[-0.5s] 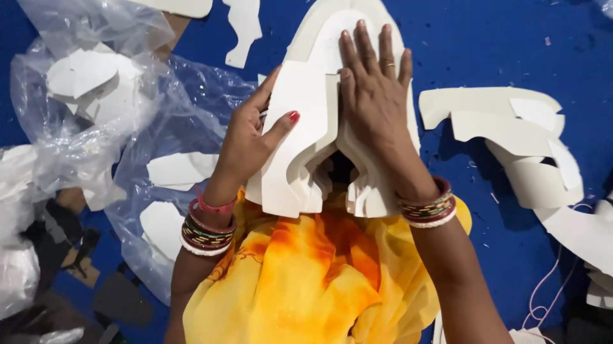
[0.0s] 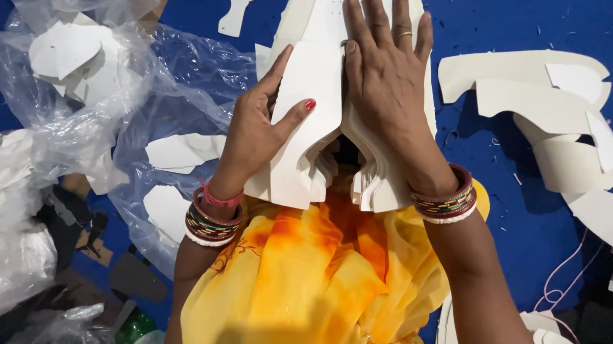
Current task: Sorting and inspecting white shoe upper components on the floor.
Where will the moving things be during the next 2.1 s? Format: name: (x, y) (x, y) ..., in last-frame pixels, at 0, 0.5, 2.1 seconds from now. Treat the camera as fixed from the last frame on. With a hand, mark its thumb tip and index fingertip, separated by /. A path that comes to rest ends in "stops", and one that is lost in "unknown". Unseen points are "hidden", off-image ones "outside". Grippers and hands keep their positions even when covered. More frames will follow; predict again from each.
left hand: (315, 105)/(292, 45) (314, 104)/(294, 47) (307, 172)/(287, 141)

